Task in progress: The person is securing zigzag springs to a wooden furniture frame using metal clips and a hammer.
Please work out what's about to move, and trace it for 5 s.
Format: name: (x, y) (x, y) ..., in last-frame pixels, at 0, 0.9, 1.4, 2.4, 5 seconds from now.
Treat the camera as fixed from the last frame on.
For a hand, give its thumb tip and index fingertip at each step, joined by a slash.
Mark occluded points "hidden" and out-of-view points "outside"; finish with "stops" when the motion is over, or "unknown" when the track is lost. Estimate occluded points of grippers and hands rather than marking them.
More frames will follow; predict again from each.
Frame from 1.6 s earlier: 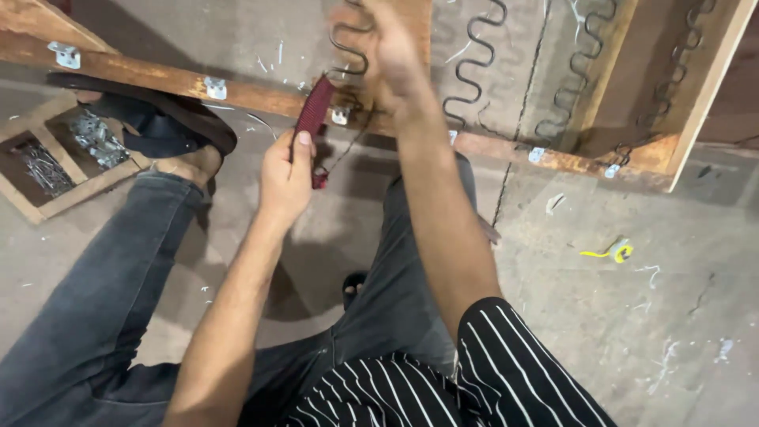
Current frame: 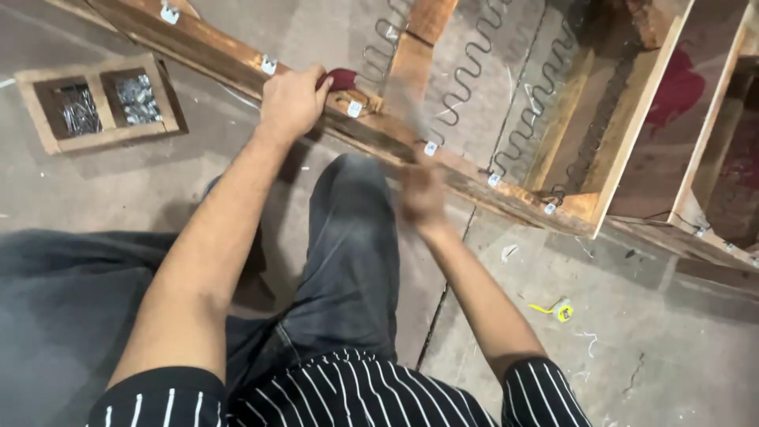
red fabric strap: (339, 79) (345, 43) (350, 17) outside outside
wooden-handled hammer: (409, 136) (442, 198) hidden hidden hidden
left hand: (331, 77)/(319, 78) outside (348, 21)/(360, 14) outside outside
right hand: (413, 161)/(402, 164) (434, 205)/(449, 199) (372, 44)/(374, 32) outside outside

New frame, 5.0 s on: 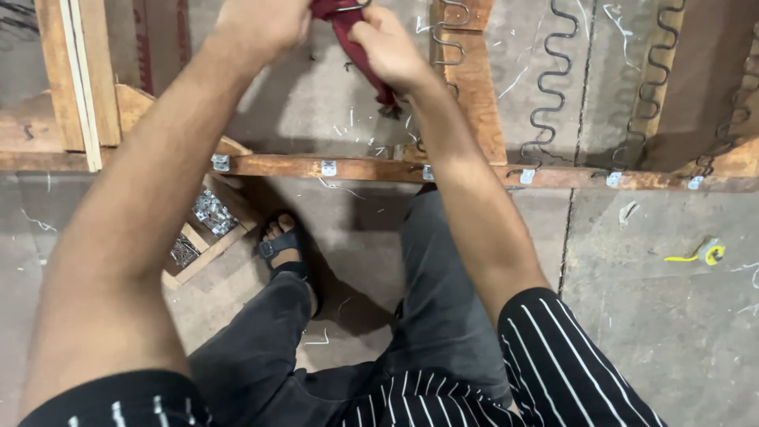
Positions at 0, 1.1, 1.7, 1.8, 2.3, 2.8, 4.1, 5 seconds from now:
red fabric strap: (356, 50) (313, 25) (330, 124) (324, 138) (337, 154) (329, 140) (314, 102) (303, 110)
wooden-handled hammer: hidden (563, 267) (563, 267) (563, 267) (563, 267) hidden (415, 178) (453, 203)
zigzag metal spring: (346, 8) outside (341, 79) (342, 106) (344, 105) (346, 118) (324, 60) (324, 60)
left hand: (298, 11)/(315, 7) (323, 37)/(328, 51) (321, 137)/(337, 162) (325, 157)/(342, 178) (334, 180)/(353, 199) (326, 174)/(339, 192) (306, 107)/(299, 111) (276, 107)/(274, 103)
right hand: (350, 31)/(334, 29) (315, 93)/(314, 78) (338, 8)/(301, 30) (326, 24)/(324, 59) (342, 49)/(353, 82) (341, 49)/(355, 79) (463, 236)/(445, 246) (476, 241)/(470, 263)

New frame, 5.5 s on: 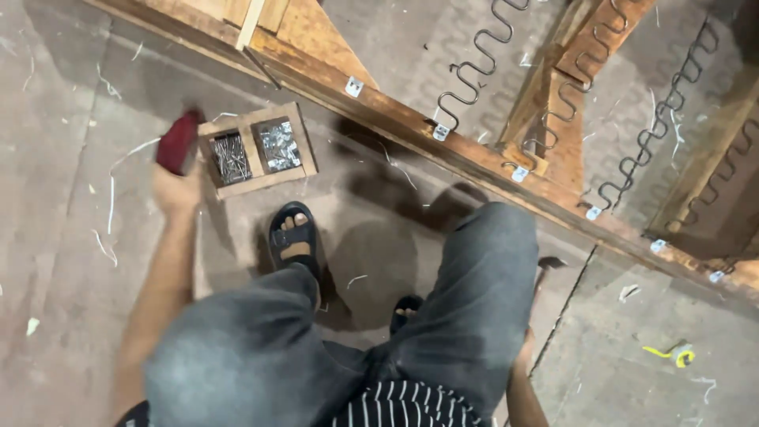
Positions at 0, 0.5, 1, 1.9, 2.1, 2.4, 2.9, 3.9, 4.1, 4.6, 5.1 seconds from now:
red fabric strap: (178, 142) (80, 191) outside (359, 5) outside outside (493, 135) outside outside (463, 10) (430, 11)
wooden-handled hammer: (540, 285) (523, 270) (504, 252) stops
wooden two-compartment box: (255, 151) (146, 171) (122, 145) stops
left hand: (199, 157)/(169, 152) (106, 176)/(88, 169) outside (330, 27)/(319, 23) outside outside (443, 133)/(423, 145) outside (417, 14)/outside outside outside
right hand: (528, 321)/(519, 327) (523, 312)/(527, 314) (570, 224)/(586, 220) (566, 196)/(599, 197) (562, 192)/(598, 189) (565, 178)/(601, 180) (503, 132)/(478, 119) outside outside outside outside

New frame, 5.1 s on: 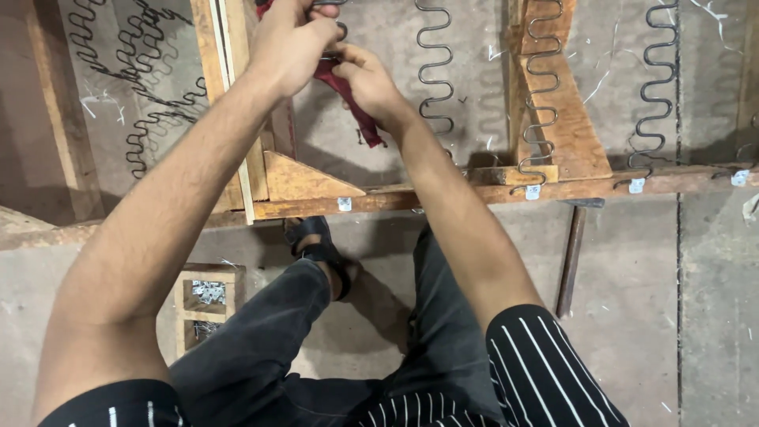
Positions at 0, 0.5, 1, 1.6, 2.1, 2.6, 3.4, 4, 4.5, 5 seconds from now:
red fabric strap: (347, 93) (346, 93) (332, 101) (318, 103) (317, 61) (291, 90) (352, 162) (352, 156) (321, 140) (303, 133)
wooden-handled hammer: (572, 251) (572, 251) (572, 251) (572, 251) (572, 251) (572, 251) (572, 251) (572, 251) (590, 199) (589, 202)
zigzag metal spring: (330, 17) (329, 34) (335, 36) (321, 37) (329, 13) (289, 32) (304, 107) (307, 105) (288, 71) (288, 71)
left hand: (336, 28)/(332, 16) (313, 43)/(323, 30) (323, 103)/(316, 95) (333, 142)/(315, 129) (324, 70)/(313, 97) (283, 77)/(300, 98) (321, 172)/(339, 186) (317, 173)/(332, 187) (308, 139)/(296, 127) (294, 136)/(287, 126)
right hand: (334, 65)/(321, 56) (333, 53)/(322, 55) (333, 74)/(333, 71) (307, 71)/(296, 87) (318, 91)/(314, 95) (360, 51)/(357, 72) (324, 54)/(344, 81) (330, 53)/(345, 79) (566, 198)/(595, 190) (572, 227)/(588, 223)

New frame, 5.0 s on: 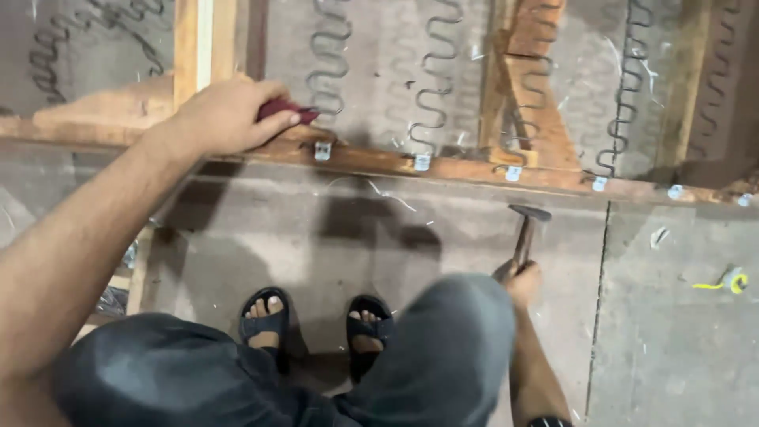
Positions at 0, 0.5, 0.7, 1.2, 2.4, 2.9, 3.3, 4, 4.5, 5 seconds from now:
red fabric strap: (288, 113) (329, 88) (336, 88) (320, 85) (298, 248) stops
wooden-handled hammer: (522, 243) (464, 153) (381, 159) (386, 145) (407, 200) (423, 203) (425, 208) (426, 212) (429, 222) (494, 248)
wooden two-compartment box: (130, 282) (130, 282) (130, 282) (130, 282) (96, 245) (255, 180) stops
handful of nails: hidden hidden hidden hidden hidden hidden hidden (218, 197) (228, 203) (354, 222)
left hand: (294, 117)/(284, 103) (316, 93)/(306, 79) (313, 86)/(309, 80) (305, 76)/(308, 78) (163, 226)/(154, 220) (218, 193)/(204, 182) (229, 192)/(212, 181) (221, 204)/(220, 197) (216, 189)/(224, 210) (407, 213)/(407, 226)
right hand: (504, 262)/(516, 261) (468, 200)/(458, 199) (423, 185)/(427, 198) (419, 183)/(428, 191) (423, 225)/(437, 222) (435, 227)/(449, 225) (429, 231)/(439, 231) (429, 235)/(438, 237) (432, 249)/(442, 251) (454, 268)/(464, 271)

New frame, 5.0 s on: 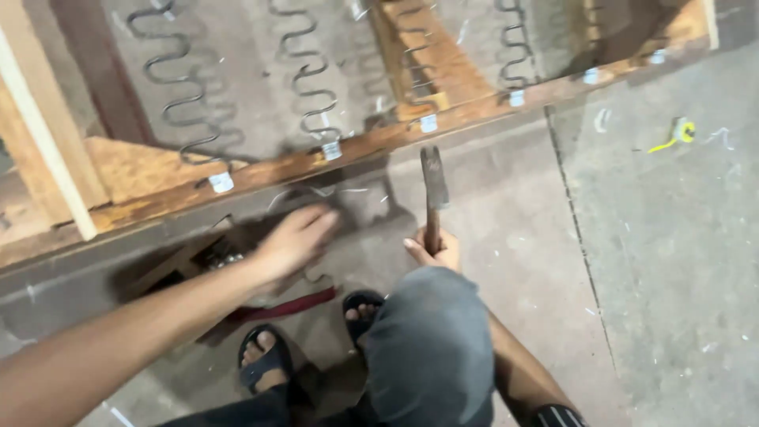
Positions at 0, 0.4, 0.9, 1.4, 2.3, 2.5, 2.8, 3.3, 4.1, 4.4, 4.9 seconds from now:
wooden-handled hammer: (433, 208) (441, 178) (486, 150) (498, 124) (559, 123) (518, 78) (493, 117) (447, 138) (490, 83) (486, 104) (494, 107)
handful of nails: (294, 250) (408, 211) (408, 180) (421, 59) (381, 47) (379, 50) (400, 98) (428, 165) (409, 67) (404, 65) (409, 72)
left hand: (335, 218)/(342, 231) (401, 169)/(412, 174) (424, 172)/(428, 168) (438, 60)/(439, 50) (412, 29)/(406, 58) (405, 27)/(400, 63) (402, 25)/(399, 58) (408, 121)/(418, 147) (428, 75)/(431, 62) (427, 64)/(427, 54) (427, 70)/(429, 61)
right hand: (408, 242)/(418, 241) (415, 214)/(418, 211) (446, 180)/(445, 183) (506, 160)/(487, 164) (528, 160)/(505, 166) (533, 135)/(521, 141) (511, 148)/(489, 169) (435, 181)/(432, 173) (472, 126)/(461, 135) (492, 143)/(470, 155) (497, 154)/(482, 171)

